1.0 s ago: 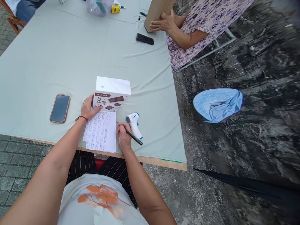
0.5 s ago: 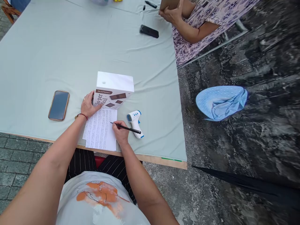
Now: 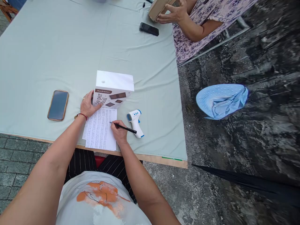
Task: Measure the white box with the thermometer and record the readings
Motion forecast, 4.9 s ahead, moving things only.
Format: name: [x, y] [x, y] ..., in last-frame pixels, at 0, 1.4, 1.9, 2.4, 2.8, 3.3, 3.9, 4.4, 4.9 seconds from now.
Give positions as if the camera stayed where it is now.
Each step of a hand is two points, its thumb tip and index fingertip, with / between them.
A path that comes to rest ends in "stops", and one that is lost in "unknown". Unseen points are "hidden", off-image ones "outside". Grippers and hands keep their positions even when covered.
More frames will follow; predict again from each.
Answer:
white Super Meal box: [113, 89] [113, 90] [113, 90] [113, 90] [113, 90] [109, 88] [106, 90] stops
black pen: [124, 128] [125, 127] [125, 128] [126, 128] [126, 128] [116, 127] stops
white and blue infrared thermometer: [135, 122] [135, 122] [135, 122] [135, 122] [135, 122] [135, 122] [132, 116] [119, 93] [117, 92]
left hand: [102, 104]/[96, 91] [101, 104]/[95, 91] [101, 104]/[96, 92] [101, 104]/[95, 92] [103, 104]/[96, 92] [97, 96]/[92, 90] [95, 96]/[92, 91] stops
right hand: [113, 124]/[112, 124] [114, 124]/[113, 124] [114, 124]/[113, 124] [115, 124]/[114, 124] [114, 124]/[113, 124] [120, 122]/[114, 117] [130, 121]/[132, 120] [115, 94]/[111, 101] [113, 94]/[107, 95]

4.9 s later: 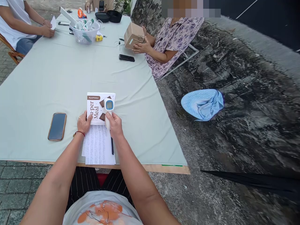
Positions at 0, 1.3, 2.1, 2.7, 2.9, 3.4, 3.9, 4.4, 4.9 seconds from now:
white Super Meal box: [100, 109] hidden [103, 106] [105, 106] stops
black pen: [112, 144] [112, 144] [114, 140] [122, 140] [125, 141] [123, 141] [121, 142] stops
white and blue infrared thermometer: [109, 111] [129, 129] [132, 135] stops
right hand: [106, 112]/[102, 113] [125, 133]/[130, 129] [115, 135]/[112, 132] [115, 136]/[112, 135] [113, 138]/[113, 137] [112, 138]/[112, 138] stops

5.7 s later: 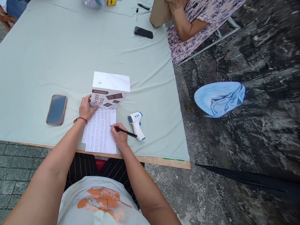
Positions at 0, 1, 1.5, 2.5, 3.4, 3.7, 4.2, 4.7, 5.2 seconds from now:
white Super Meal box: [110, 90] [109, 90] [108, 91] [104, 93] stops
black pen: [124, 131] [128, 134] [116, 128] [121, 132] stops
white and blue infrared thermometer: [136, 124] [136, 124] [136, 124] [118, 94] [116, 92] [119, 98] [131, 126] [129, 124] [131, 120]
left hand: [97, 107]/[92, 97] [99, 106]/[91, 91] [99, 107]/[92, 93] [93, 99]/[93, 96] [94, 100]/[94, 97] [94, 100]/[93, 97] [93, 99]/[93, 96] [94, 100]/[93, 97] [94, 103]/[86, 92]
right hand: [113, 127]/[113, 128] [119, 125]/[117, 124] [119, 123]/[112, 116] [114, 95]/[113, 102] [112, 94]/[112, 99] [115, 100]/[115, 103] [125, 130]/[124, 129] [124, 127]/[123, 123] [128, 125]/[134, 118]

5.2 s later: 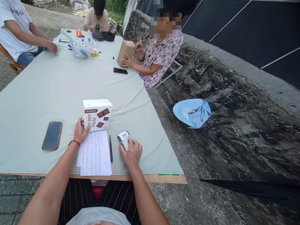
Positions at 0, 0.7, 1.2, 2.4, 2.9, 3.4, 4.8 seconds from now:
black pen: [111, 149] [114, 148] [120, 153] [115, 151] [115, 151] [116, 152] [109, 146]
left hand: [89, 126]/[82, 117] [90, 126]/[86, 119] stops
right hand: [122, 144]/[126, 138] [116, 145]/[113, 138] [115, 144]/[111, 141] [107, 149]/[106, 149] [107, 149]/[106, 149] [108, 149]/[107, 149] [112, 142]/[106, 135]

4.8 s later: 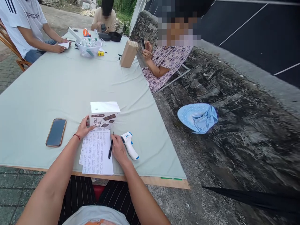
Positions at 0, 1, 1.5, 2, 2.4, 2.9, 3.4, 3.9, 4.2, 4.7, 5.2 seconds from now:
white Super Meal box: hidden [100, 114] [103, 113] [102, 113] [101, 113] [97, 110] [100, 113] [104, 116] [107, 114] stops
black pen: [111, 146] [113, 142] [113, 142] [113, 142] [113, 142] [113, 142] [113, 142] [113, 142] [116, 142] [120, 154] [123, 155]
white and blue infrared thermometer: [129, 144] [110, 130] [107, 132] [107, 132] [122, 134] [139, 139] [128, 138] [132, 145] stops
right hand: [114, 142]/[108, 135] [109, 133]/[107, 134] [104, 134]/[104, 129] [104, 132]/[105, 128] [121, 137]/[115, 136] [131, 144]/[128, 139] [126, 143]/[130, 138] [111, 145]/[112, 138] [119, 148]/[115, 140] [118, 152]/[119, 151] [114, 150]/[114, 151]

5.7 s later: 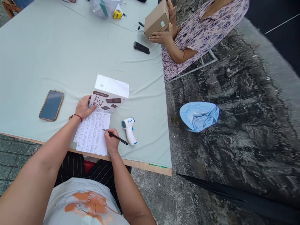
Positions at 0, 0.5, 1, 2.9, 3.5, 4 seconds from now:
black pen: [116, 137] [115, 137] [115, 137] [110, 129] [114, 130] [114, 130]
white and blue infrared thermometer: [129, 129] [129, 129] [129, 129] [129, 129] [125, 112] [114, 99]
right hand: [107, 131]/[106, 132] [106, 131]/[106, 132] [106, 131]/[106, 132] [116, 128]/[110, 120] [120, 114]/[118, 114] [110, 100]/[107, 104]

